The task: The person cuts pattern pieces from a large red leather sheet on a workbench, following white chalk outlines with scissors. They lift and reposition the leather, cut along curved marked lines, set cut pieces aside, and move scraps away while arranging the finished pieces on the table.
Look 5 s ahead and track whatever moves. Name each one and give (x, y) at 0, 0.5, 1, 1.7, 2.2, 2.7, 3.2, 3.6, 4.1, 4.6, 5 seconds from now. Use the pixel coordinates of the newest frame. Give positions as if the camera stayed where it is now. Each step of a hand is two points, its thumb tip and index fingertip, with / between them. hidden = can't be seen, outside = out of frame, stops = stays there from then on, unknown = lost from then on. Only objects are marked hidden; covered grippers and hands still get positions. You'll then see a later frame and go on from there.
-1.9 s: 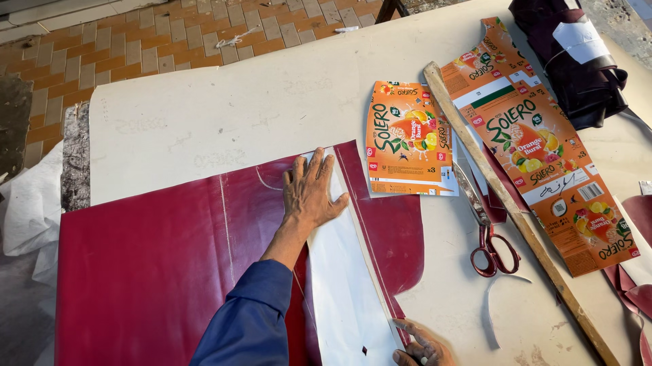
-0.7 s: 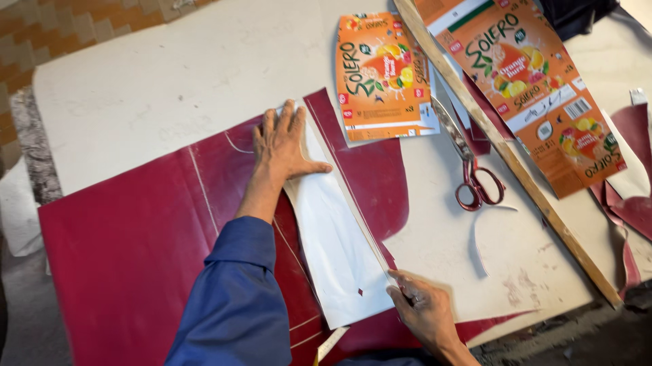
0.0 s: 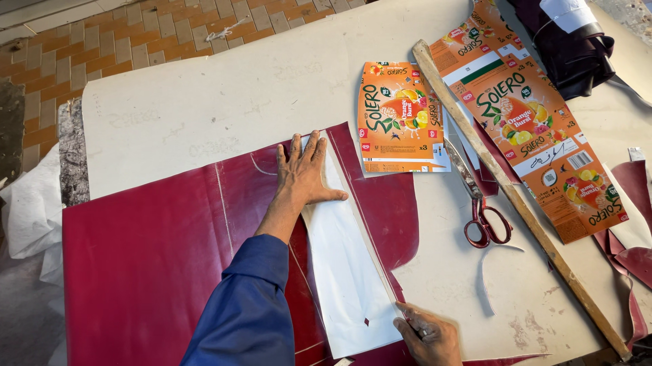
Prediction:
small white marking pen: (420, 326) (418, 328) (417, 331) (416, 327) (420, 331) (421, 331) (418, 331) (418, 331) (424, 343) (418, 344) (438, 335)
right hand: (397, 320)/(403, 320) (397, 323)/(406, 335) (394, 323)/(395, 311) (396, 324)/(395, 321) (397, 325)/(397, 310) (397, 324)/(399, 310) (396, 324)/(398, 310) (398, 325)/(399, 311) (405, 342)/(405, 324) (401, 340)/(404, 326) (424, 336)/(421, 312)

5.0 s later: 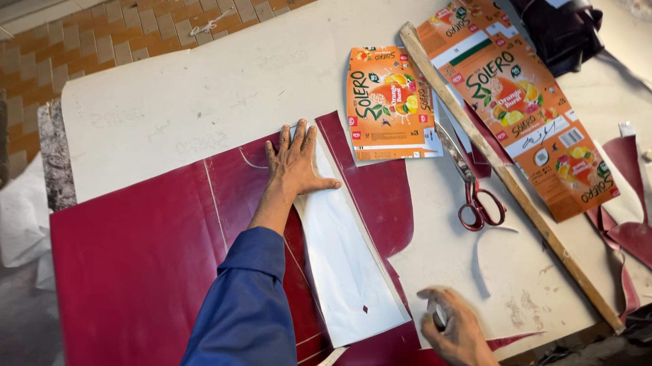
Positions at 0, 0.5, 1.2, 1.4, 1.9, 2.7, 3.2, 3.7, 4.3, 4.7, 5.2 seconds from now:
card pattern template, white with orange printed side: (340, 244) (347, 240) (354, 244) (354, 242) (336, 218) (331, 224) (302, 231) (275, 251) (283, 242) (286, 244) (287, 247)
small white marking pen: (437, 315) (357, 142) (344, 129) (375, 196) (431, 288) (399, 289) (365, 280) (334, 271) (339, 277) (343, 279) (345, 284)
left hand: (339, 190)/(312, 124) (347, 192)/(317, 125) (355, 193)/(324, 125) (352, 193)/(322, 125) (346, 243)/(317, 218) (320, 288)/(306, 267) (280, 302)/(277, 273) (270, 327)/(262, 292) (246, 237)/(227, 185) (247, 245)/(224, 173) (248, 249)/(226, 174)
right hand: (424, 317)/(420, 294) (357, 146)/(356, 136) (342, 130)/(347, 125) (371, 200)/(375, 193) (426, 284)/(420, 277) (380, 293)/(385, 266) (331, 273)/(338, 262) (307, 272)/(322, 265) (314, 281)/(331, 256) (319, 283)/(335, 255) (320, 288)/(336, 260)

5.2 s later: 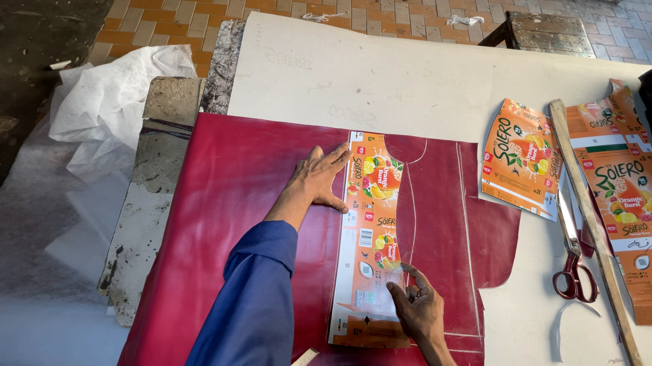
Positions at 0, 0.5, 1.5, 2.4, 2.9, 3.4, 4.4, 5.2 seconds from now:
card pattern template, white with orange printed side: (370, 236) (369, 236) (370, 234) (373, 220) (376, 233) (374, 233) (377, 239) (641, 190)
small white marking pen: (412, 293) (412, 292) (411, 295) (410, 208) (371, 132) (376, 131) hidden hidden
left hand: (342, 221)/(351, 147) (346, 220)/(354, 146) (345, 219)/(354, 146) (384, 258)/(379, 226) (404, 290)/(402, 255) (408, 295)/(403, 259) (350, 313)/(334, 288) outside/(413, 360)
right hand: (389, 285)/(406, 268) (390, 285)/(407, 267) (388, 289)/(406, 265) (408, 209)/(406, 195) (361, 134)/(366, 134) (364, 134)/(373, 135) (409, 307)/(403, 307) (638, 245)/(630, 241)

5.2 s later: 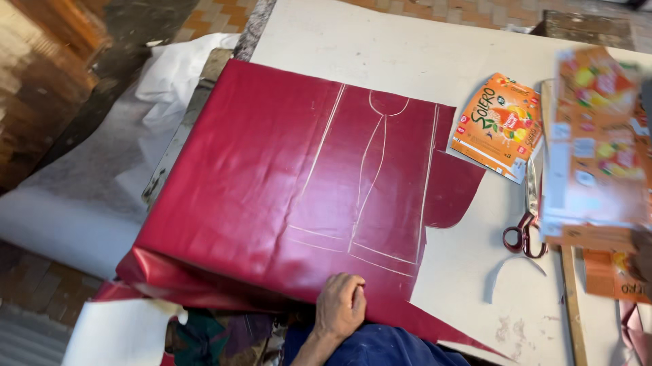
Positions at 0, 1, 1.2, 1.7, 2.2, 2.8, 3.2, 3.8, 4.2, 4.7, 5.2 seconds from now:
card pattern template, white with orange printed side: (601, 153) (574, 193) stops
red-handled scissors: (530, 213) (532, 223) (542, 232) (465, 285) (453, 280) (419, 272) (404, 266) (384, 252) (366, 247) (348, 246) (341, 242)
left hand: (360, 287)/(359, 279) (374, 288)/(355, 279) (305, 260)/(281, 251) (301, 249)/(268, 242) (303, 250)/(270, 244) (303, 250)/(270, 244) (303, 250)/(271, 243) (297, 250)/(268, 246) (296, 251)/(268, 247) (295, 250)/(266, 245) (317, 263)/(291, 252)
right hand: (611, 222)/(609, 221) (516, 228)/(518, 229) (535, 254)/(534, 247) (489, 298)/(507, 308) (477, 309)/(500, 304) (428, 290)/(456, 289) (413, 284)/(444, 284) (403, 272)/(426, 265) (381, 266)/(406, 262) (359, 264)/(386, 258) (341, 262)/(367, 253)

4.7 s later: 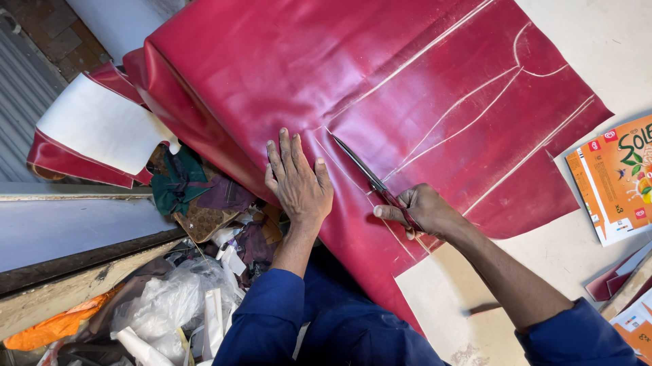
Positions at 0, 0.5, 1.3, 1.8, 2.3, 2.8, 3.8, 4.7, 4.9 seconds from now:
red-handled scissors: (382, 190) (371, 178) (373, 178) (355, 216) (311, 184) (308, 170) (305, 162) (336, 137) (347, 130)
large red leather sheet: (295, 71) (295, 71) (325, 21) (337, 26) (324, 13) (329, 12) (335, 13) stops
left hand: (319, 157)/(293, 133) (335, 185)/(315, 157) (233, 165)/(236, 150) (260, 53)/(247, 40) (261, 63)/(260, 56) (260, 68)/(255, 62) stops
right hand: (375, 213)/(405, 224) (359, 200)/(389, 208) (358, 198)/(388, 209) (336, 236)/(355, 258) (297, 187)/(286, 212) (295, 173)/(278, 192) (293, 160)/(269, 182) (326, 133)/(303, 156) (338, 125)/(317, 150)

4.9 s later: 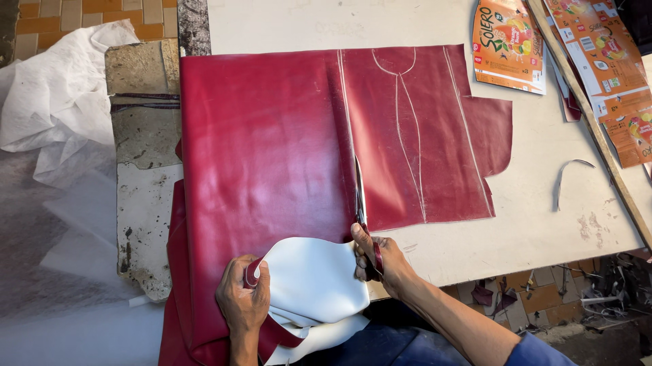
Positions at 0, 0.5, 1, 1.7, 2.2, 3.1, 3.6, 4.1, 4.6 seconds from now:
red-handled scissors: (363, 222) (360, 198) (357, 172) (354, 151) (351, 129) (356, 85) (478, 204) (496, 276) (490, 258)
large red leather sheet: (270, 175) (266, 176) (267, 173) (266, 167) (266, 168) (268, 161) (278, 180) stops
left hand: (265, 260)/(256, 262) (264, 262)/(256, 264) (264, 263)/(255, 265) (263, 264)/(257, 270) (265, 268)/(258, 274) (265, 255)/(251, 253) (361, 251)/(358, 229) (420, 226)/(421, 220) (441, 242)/(442, 237)
right hand: (358, 227)/(362, 255) (357, 207)/(363, 236) (353, 181)/(361, 209) (347, 158)/(354, 184) (347, 137)/(356, 165) (346, 97)/(353, 122) (465, 232)/(478, 241) (516, 296)/(519, 292) (503, 278)/(523, 289)

